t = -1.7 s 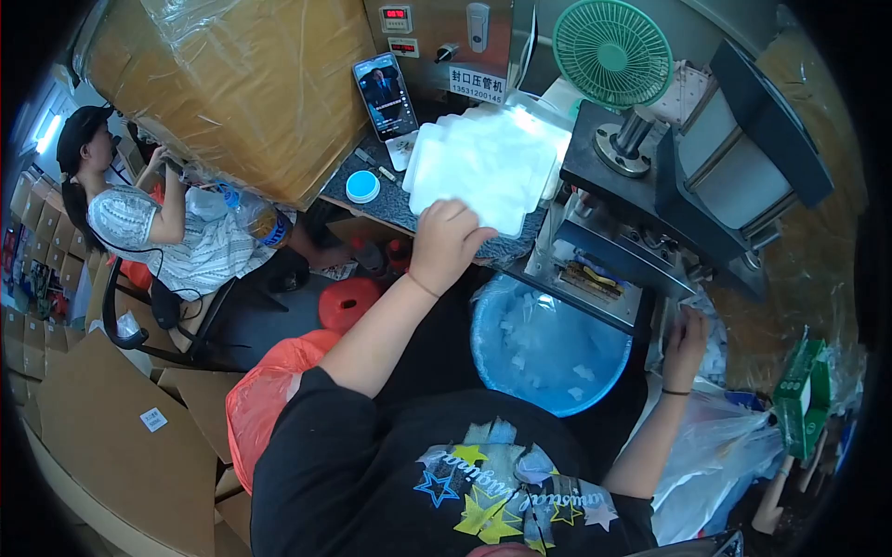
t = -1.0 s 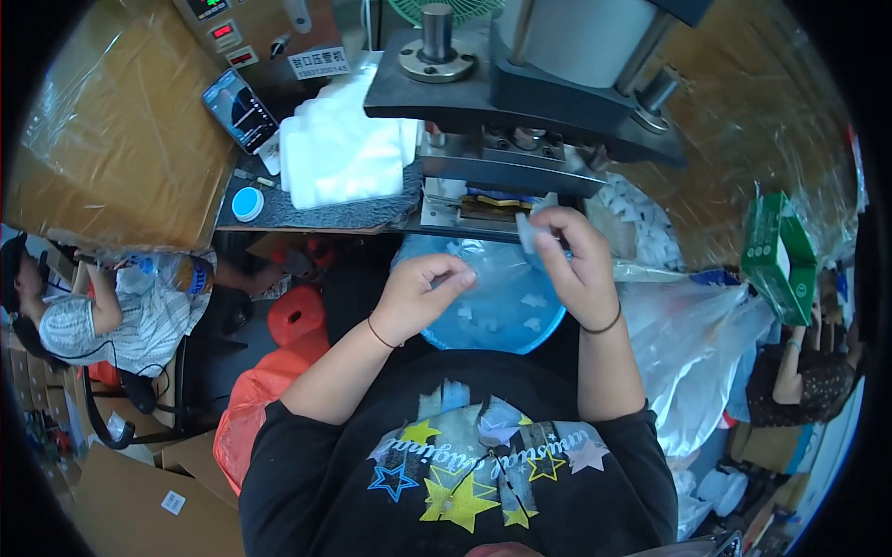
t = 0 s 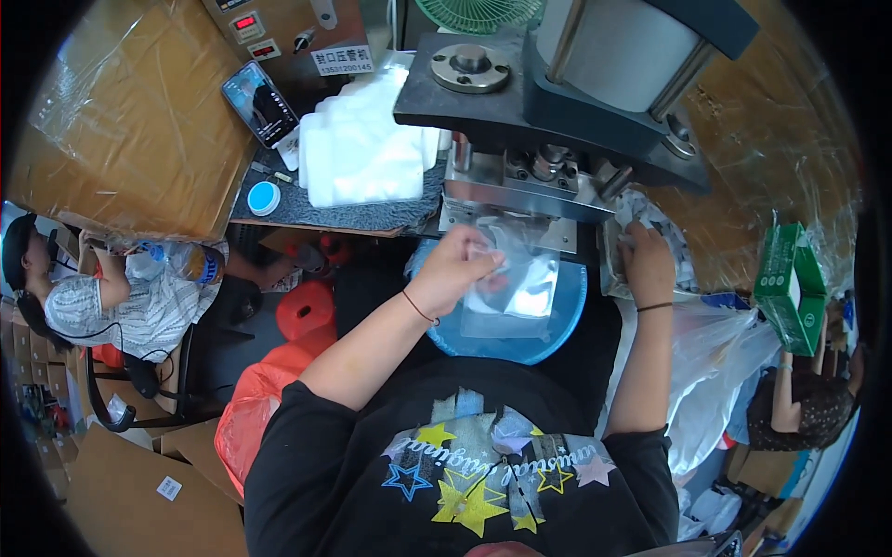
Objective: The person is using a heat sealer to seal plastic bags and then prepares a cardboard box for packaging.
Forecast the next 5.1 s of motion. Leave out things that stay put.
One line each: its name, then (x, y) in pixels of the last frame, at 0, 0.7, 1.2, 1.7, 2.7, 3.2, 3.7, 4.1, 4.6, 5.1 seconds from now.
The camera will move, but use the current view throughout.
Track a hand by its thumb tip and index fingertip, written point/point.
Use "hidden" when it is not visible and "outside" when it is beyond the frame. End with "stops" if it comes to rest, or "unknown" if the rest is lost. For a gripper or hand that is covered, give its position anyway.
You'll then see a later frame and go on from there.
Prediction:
clear plastic pouch: hidden (484, 260) (548, 306) (537, 308) (508, 286) hidden hidden hidden hidden hidden
clear plastic pouch: hidden hidden hidden hidden (424, 223) (539, 315) (536, 305) (511, 283) (508, 282) hidden
clear plastic pouch: hidden hidden hidden hidden hidden hidden hidden hidden (423, 217) (528, 301)
white plastic spout: hidden (558, 261) (578, 261) (559, 261) hidden hidden hidden hidden hidden hidden
white plastic spout: hidden hidden hidden hidden (621, 256) (570, 275) (552, 258) hidden hidden hidden
left hand: (495, 256)/(491, 244) (452, 265)/(446, 269) (523, 314)/(527, 322) (525, 319)/(532, 319) (407, 235)/(415, 232) (526, 314)/(535, 322) (521, 311)/(531, 309) (495, 250)/(492, 237) (404, 240)/(410, 228) (508, 306)/(516, 314)
right hand: (625, 246)/(632, 233) (573, 268)/(572, 257) (590, 259)/(590, 259) (622, 245)/(626, 226) (623, 259)/(626, 242) (570, 262)/(576, 263) (618, 244)/(626, 233) (626, 247)/(626, 236) (602, 254)/(599, 241) (549, 256)/(554, 252)

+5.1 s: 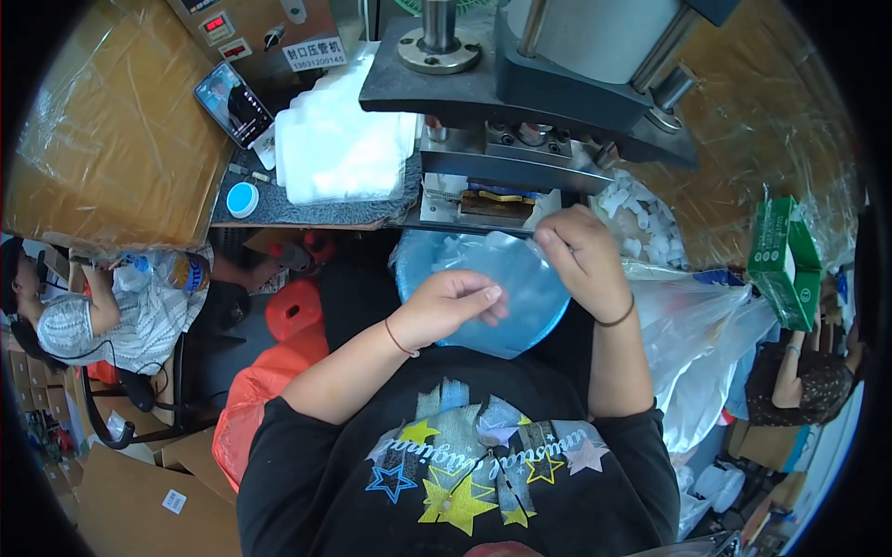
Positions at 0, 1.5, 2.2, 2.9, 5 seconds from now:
clear plastic pouch: hidden (498, 273) (538, 307) (498, 270) hidden
white plastic spout: hidden (508, 225) (550, 260) hidden hidden
left hand: (495, 292)/(504, 300) (481, 282)/(483, 288) (516, 313)/(524, 318) (484, 247)/(492, 239) (412, 197)/(388, 162)
right hand: (534, 239)/(540, 234) (517, 234)/(520, 219) (555, 260)/(551, 258) (608, 222)/(612, 197) (611, 222)/(605, 201)

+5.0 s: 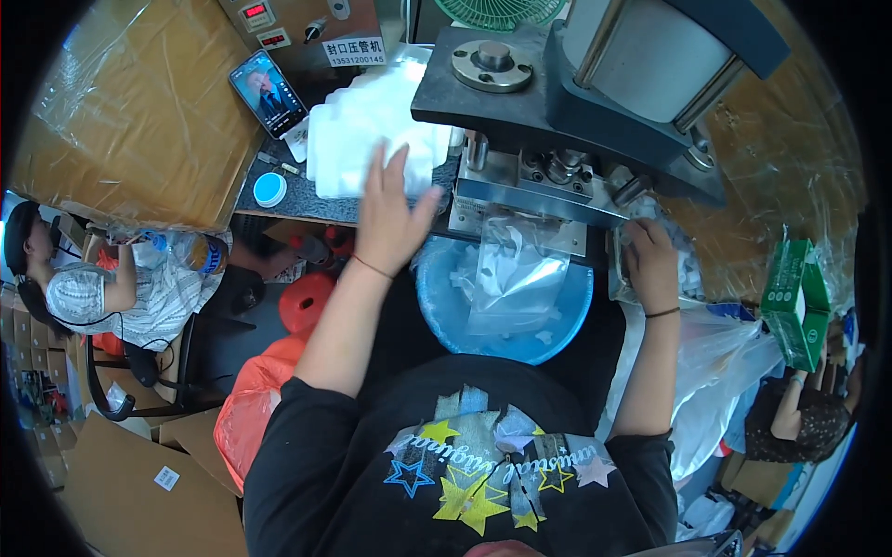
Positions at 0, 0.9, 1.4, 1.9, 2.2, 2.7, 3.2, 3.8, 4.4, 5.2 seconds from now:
clear plastic pouch: (374, 156) (554, 329) (520, 270) (518, 288) (518, 288) hidden hidden hidden hidden hidden
clear plastic pouch: hidden hidden hidden (398, 199) (495, 253) (554, 320) (516, 284) (516, 288) hidden hidden
clear plastic pouch: hidden hidden hidden hidden hidden hidden hidden (482, 241) (544, 323) (512, 286)
left hand: (442, 206)/(421, 169) (527, 317)/(536, 323) (511, 261)/(519, 254) (413, 220)/(409, 185) (448, 258)/(453, 257) (530, 321)/(539, 321) (498, 244)/(492, 228) (437, 250)/(442, 250) (523, 324)/(530, 330) (438, 209)/(415, 169)
right hand: (632, 248)/(629, 227) (575, 270)/(573, 271) (629, 248)/(637, 226) (646, 243)/(650, 226) (594, 260)/(592, 254) (584, 269)/(579, 262) (629, 276)/(628, 270) (643, 244)/(648, 230) (570, 283)/(569, 274) (605, 281)/(607, 264)

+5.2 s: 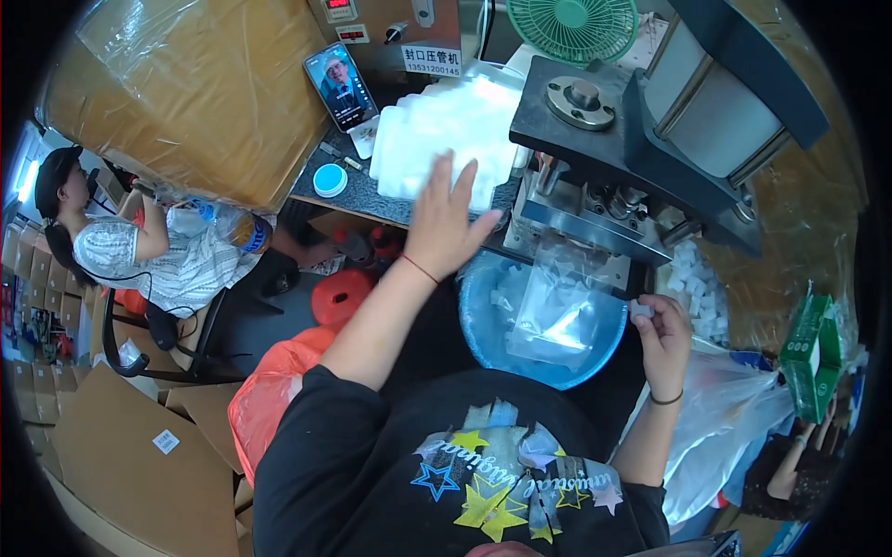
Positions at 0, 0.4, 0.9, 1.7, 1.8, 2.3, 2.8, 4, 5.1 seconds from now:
clear plastic pouch: (435, 167) (501, 258) (581, 346) (557, 303) (554, 304) (560, 303) hidden hidden hidden
clear plastic pouch: hidden hidden hidden hidden hidden (460, 220) (573, 316) (556, 303) hidden
clear plastic pouch: hidden hidden hidden hidden hidden hidden hidden (467, 222) (588, 342)
white plastic spout: (640, 311) (595, 306) (612, 318) hidden hidden hidden hidden hidden hidden
left hand: (493, 224)/(477, 182) (487, 271)/(490, 267) (565, 343)/(562, 352) (559, 292)/(566, 288) (555, 285)/(563, 280) (467, 254)/(474, 228) (558, 321)/(562, 324) (463, 254)/(477, 225) (569, 345)/(570, 352)
right hand: (641, 315)/(644, 299) (607, 306)/(609, 299) (624, 315)/(623, 309) (667, 292)/(671, 274) (665, 293)/(668, 277) (688, 281)/(691, 272) (603, 299)/(609, 286) (672, 299)/(673, 283) (634, 312)/(635, 306)

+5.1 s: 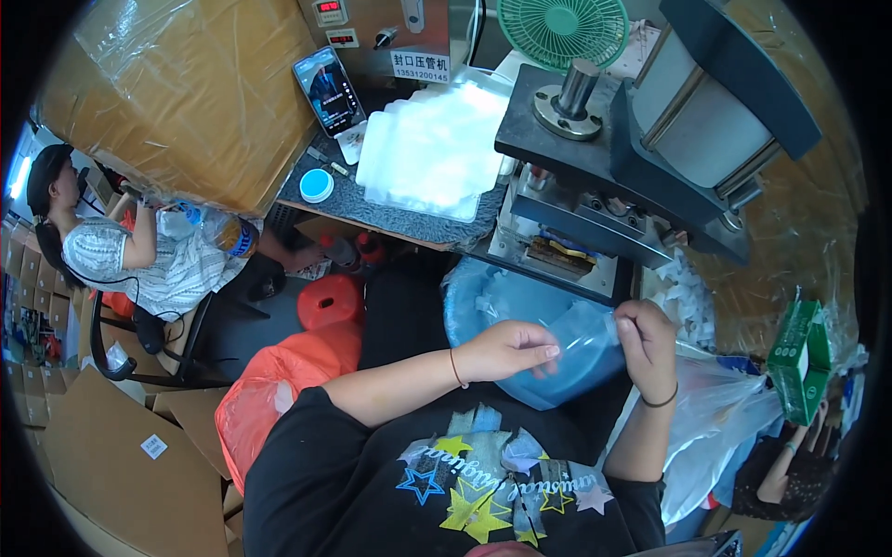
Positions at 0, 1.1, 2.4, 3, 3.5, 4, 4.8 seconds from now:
clear plastic pouch: (574, 348) (543, 313) hidden hidden hidden hidden hidden
clear plastic pouch: hidden (453, 232) (541, 304) (551, 342) (559, 349) (545, 314) (539, 324)
white plastic spout: hidden hidden (638, 331) (574, 333) (592, 340) hidden hidden
left hand: (555, 351)/(557, 358) (456, 258)/(460, 232) (531, 306)/(537, 307) (521, 343)/(534, 333) (544, 362)/(550, 364) (540, 289)/(553, 287) (495, 294)/(496, 293)
right hand: (620, 319)/(621, 313) (669, 306)/(676, 296) (633, 330)/(650, 327) (567, 351)/(576, 321) (585, 346)/(588, 321) (651, 291)/(663, 279) (595, 315)/(598, 308)

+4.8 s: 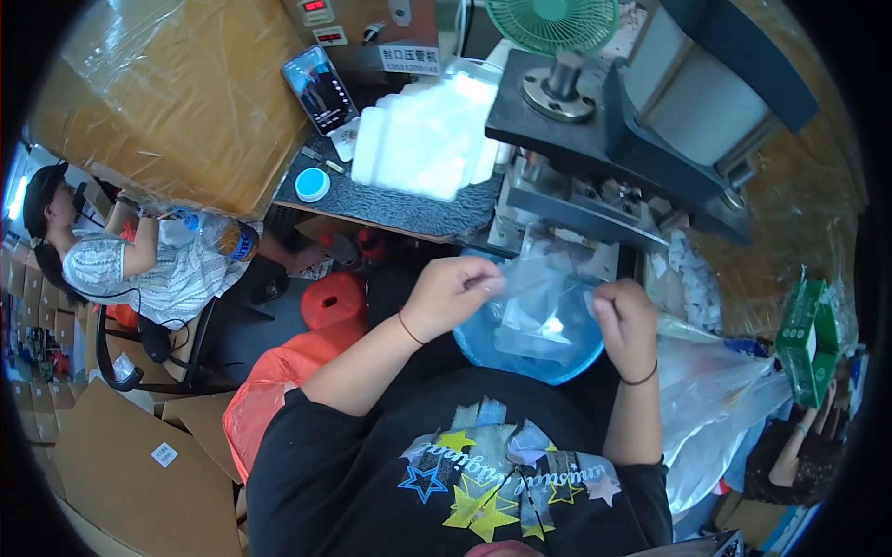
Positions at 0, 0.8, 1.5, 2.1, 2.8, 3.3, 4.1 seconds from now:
clear plastic pouch: (532, 276) (546, 300) (543, 302) hidden hidden hidden hidden
clear plastic pouch: hidden hidden (436, 222) (572, 350) (541, 295) (541, 295) hidden
clear plastic pouch: hidden hidden hidden hidden hidden (497, 242) (550, 317)
left hand: (494, 286)/(496, 285) (541, 288)/(551, 279) (447, 242)/(448, 232) (561, 342)/(565, 351) (518, 238)/(501, 226) (457, 254)/(462, 257) (542, 317)/(551, 312)
right hand: (597, 303)/(600, 295) (651, 279)/(655, 266) (667, 288)/(670, 277) (600, 315)/(599, 314) (675, 279)/(682, 267) (611, 295)/(610, 289) (660, 271)/(665, 253)

